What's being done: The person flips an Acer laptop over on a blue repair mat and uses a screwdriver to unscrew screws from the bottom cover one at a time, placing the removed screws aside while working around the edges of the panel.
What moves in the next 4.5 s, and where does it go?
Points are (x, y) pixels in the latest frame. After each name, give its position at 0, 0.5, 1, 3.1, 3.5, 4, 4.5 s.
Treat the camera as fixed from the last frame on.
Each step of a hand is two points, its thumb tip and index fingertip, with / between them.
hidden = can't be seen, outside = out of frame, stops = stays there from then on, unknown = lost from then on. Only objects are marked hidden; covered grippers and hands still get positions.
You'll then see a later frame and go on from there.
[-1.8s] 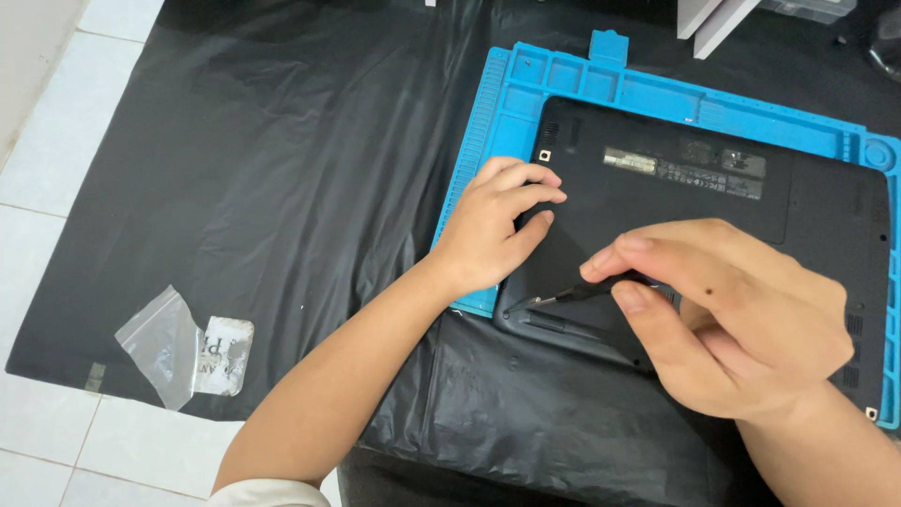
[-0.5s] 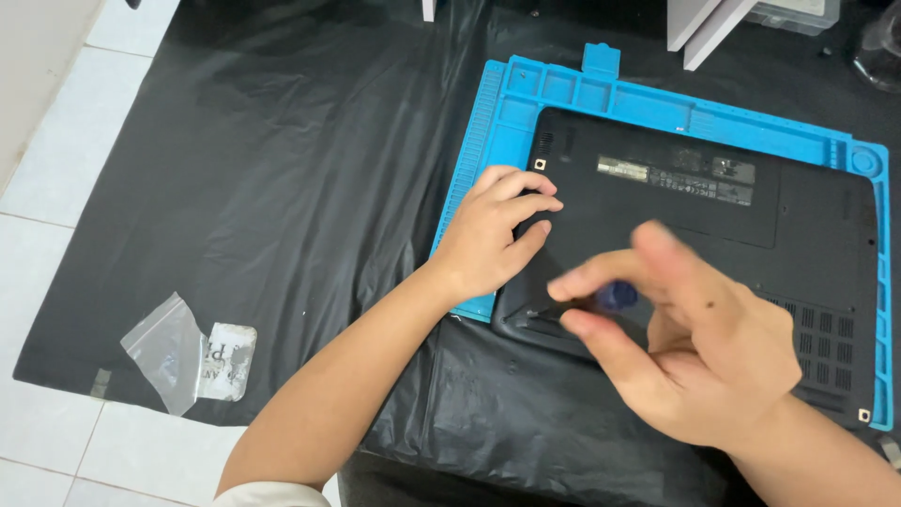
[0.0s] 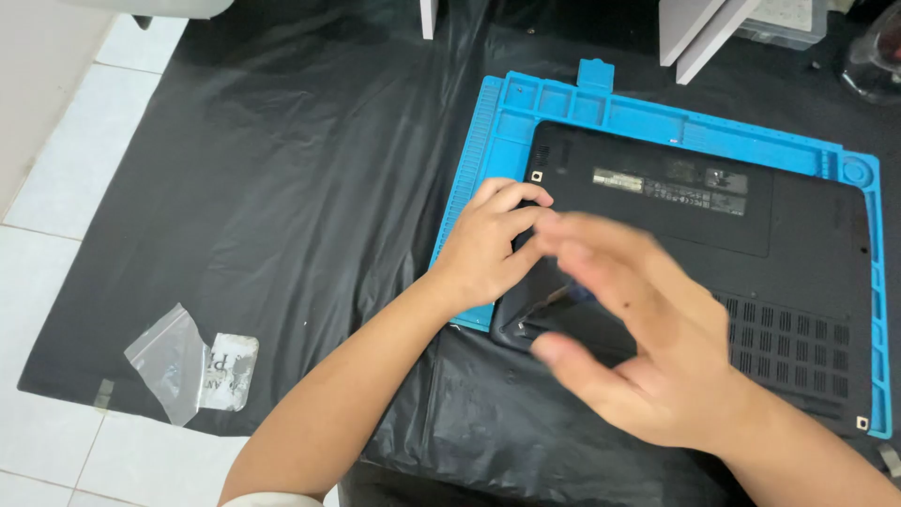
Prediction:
black screwdriver with blue cap: (558, 303) (543, 315) (559, 308) (568, 311) (565, 307) (774, 176) (799, 145)
small black screw: hidden hidden hidden hidden hidden (564, 253) (546, 227)
right hand: (549, 327)/(575, 241) (538, 343)/(556, 284) (549, 330)/(581, 254) (584, 320)/(609, 254) (578, 321)/(622, 249) (836, 169)/(898, 99) (886, 136)/outside

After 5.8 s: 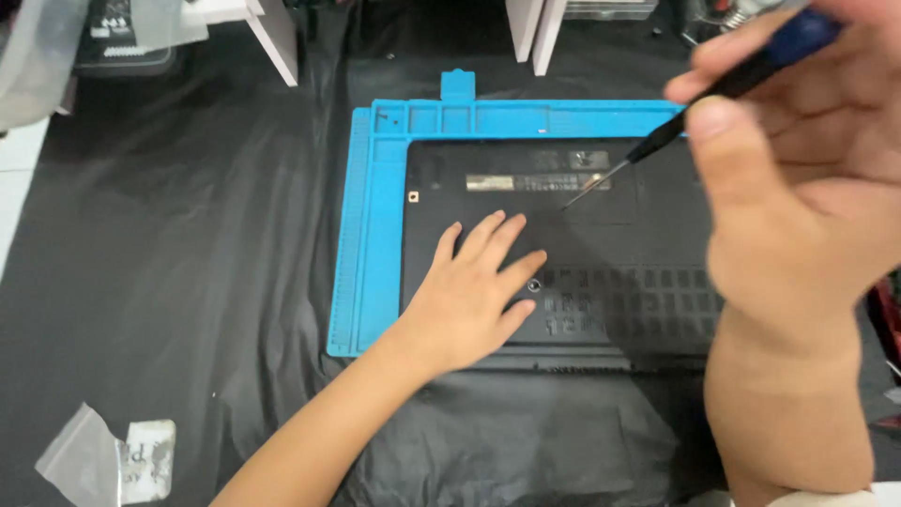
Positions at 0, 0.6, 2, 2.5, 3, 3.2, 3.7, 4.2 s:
black screwdriver with blue cap: (669, 131) (573, 318) (581, 364) (576, 361) (586, 351) (576, 351) (600, 388) (593, 376)
left hand: (525, 306)/(533, 257) (532, 319)/(536, 266) (529, 318)/(539, 284) (555, 379)/(561, 369) (545, 368)/(549, 345) (522, 324)/(519, 296) stops
right hand: (716, 105)/(787, 38) (590, 317)/(597, 257) (597, 375)/(604, 346) (595, 379)/(598, 333) (608, 343)/(612, 311) (586, 366)/(586, 327) (609, 405)/(586, 361) (597, 412)/(578, 339)

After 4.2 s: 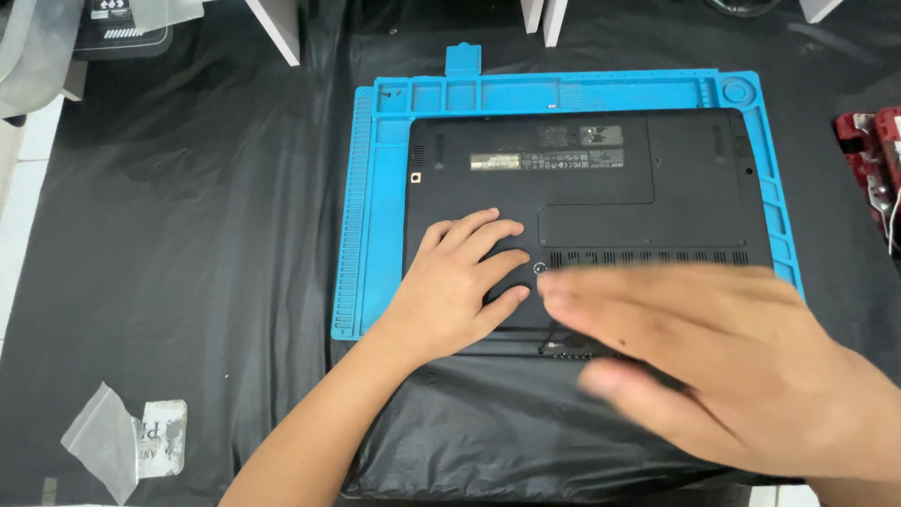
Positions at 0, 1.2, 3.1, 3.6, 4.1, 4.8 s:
black screwdriver with blue cap: (584, 348) (582, 380) hidden hidden (873, 180) (806, 213)
left hand: (521, 295)/(521, 260) (520, 295)/(521, 260) (398, 102)/(398, 97) (399, 97)/(397, 94) (418, 109)/(412, 92) (610, 301)/(613, 236)
right hand: (591, 385)/(566, 308) (597, 384)/(583, 333) unknown

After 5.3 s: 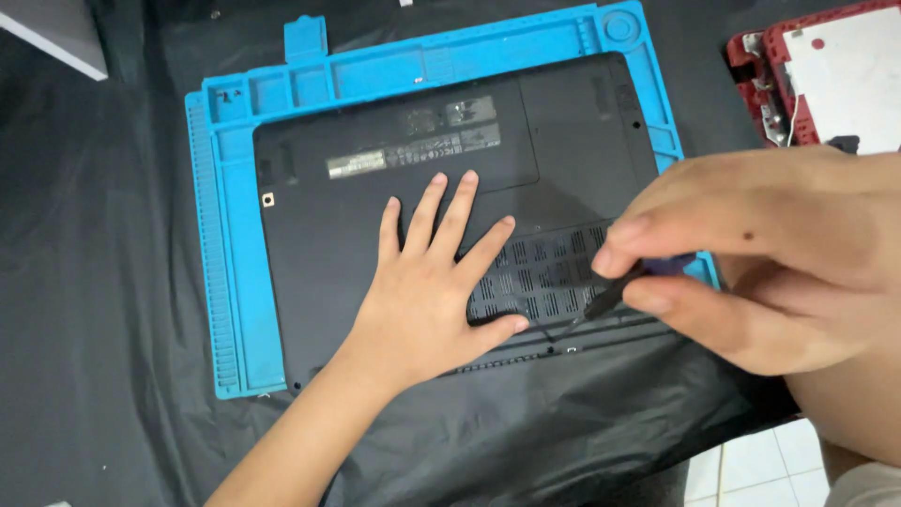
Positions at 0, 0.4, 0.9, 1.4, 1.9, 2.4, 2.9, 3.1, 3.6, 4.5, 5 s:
black screwdriver with blue cap: (614, 293) (601, 332) (674, 362) (671, 316) (633, 333) (628, 327) (660, 385) (642, 422) (642, 401) (627, 406) (611, 366)
left hand: (520, 325)/(506, 221) (524, 318)/(508, 222) (529, 318)/(513, 223) (530, 309)/(517, 224) (523, 305)/(514, 227) (525, 303)/(516, 228) (524, 300)/(517, 231) (519, 283)/(509, 222) (516, 279)/(506, 219) (626, 410)/(630, 387) (611, 391)/(618, 358)
right hand: (647, 270)/(648, 213) (609, 333)/(610, 292) (662, 388)/(638, 327) (649, 341)/(642, 285) (659, 307)/(614, 254) (660, 294)/(628, 261) (688, 393)/(645, 352) (678, 411)/(645, 393) (722, 402)/(687, 391) (732, 454)/(691, 485) (655, 387)/(624, 348)

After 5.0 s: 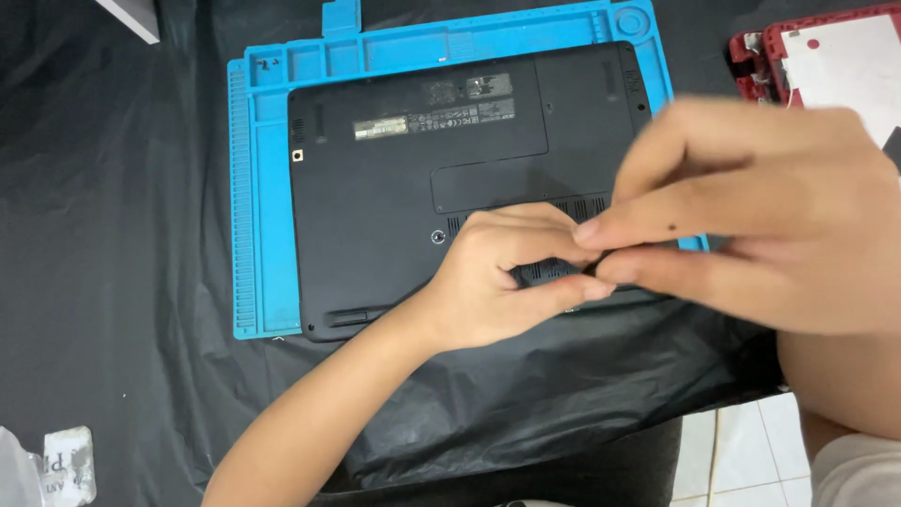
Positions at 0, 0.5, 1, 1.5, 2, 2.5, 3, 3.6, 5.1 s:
black screwdriver with blue cap: (594, 266) (605, 271) (617, 276) (630, 283) (608, 281) (598, 278) (607, 262) (590, 291) hidden
left hand: (594, 296)/(602, 267) (541, 240)/(542, 197) (539, 244)/(541, 200) (544, 244)/(549, 174) (545, 244)/(551, 172) (546, 244)/(550, 172) (546, 243)/(549, 173) (545, 246)/(548, 176) (335, 67)/(338, 40)
right hand: (631, 279)/(604, 236) (656, 336)/(596, 286) (663, 324)/(611, 266) (641, 303)/(611, 258) (627, 301)/(598, 232) (614, 304)/(589, 226) (610, 280)/(592, 183) (632, 311)/(601, 242) unknown

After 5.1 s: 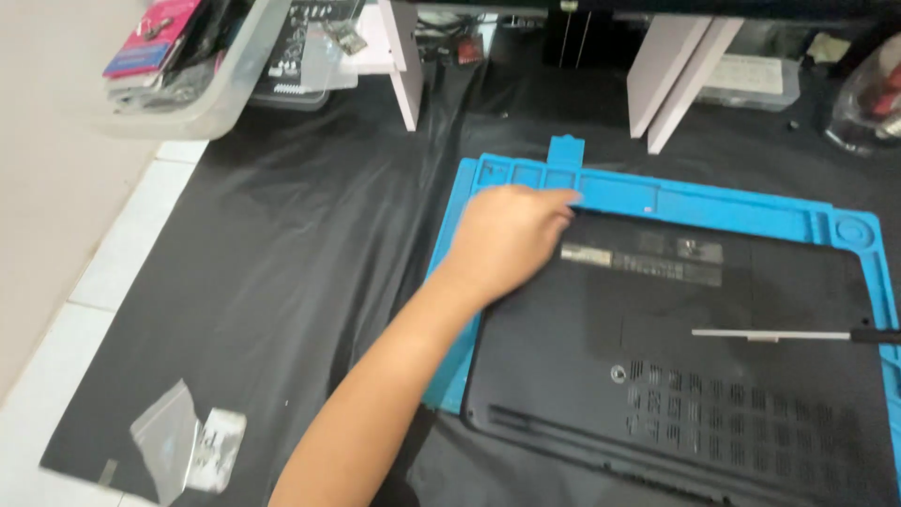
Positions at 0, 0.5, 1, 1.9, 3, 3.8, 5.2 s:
left hand: (565, 221)/(574, 202) (498, 169)/(501, 156) (496, 177)/(497, 176) outside outside outside outside

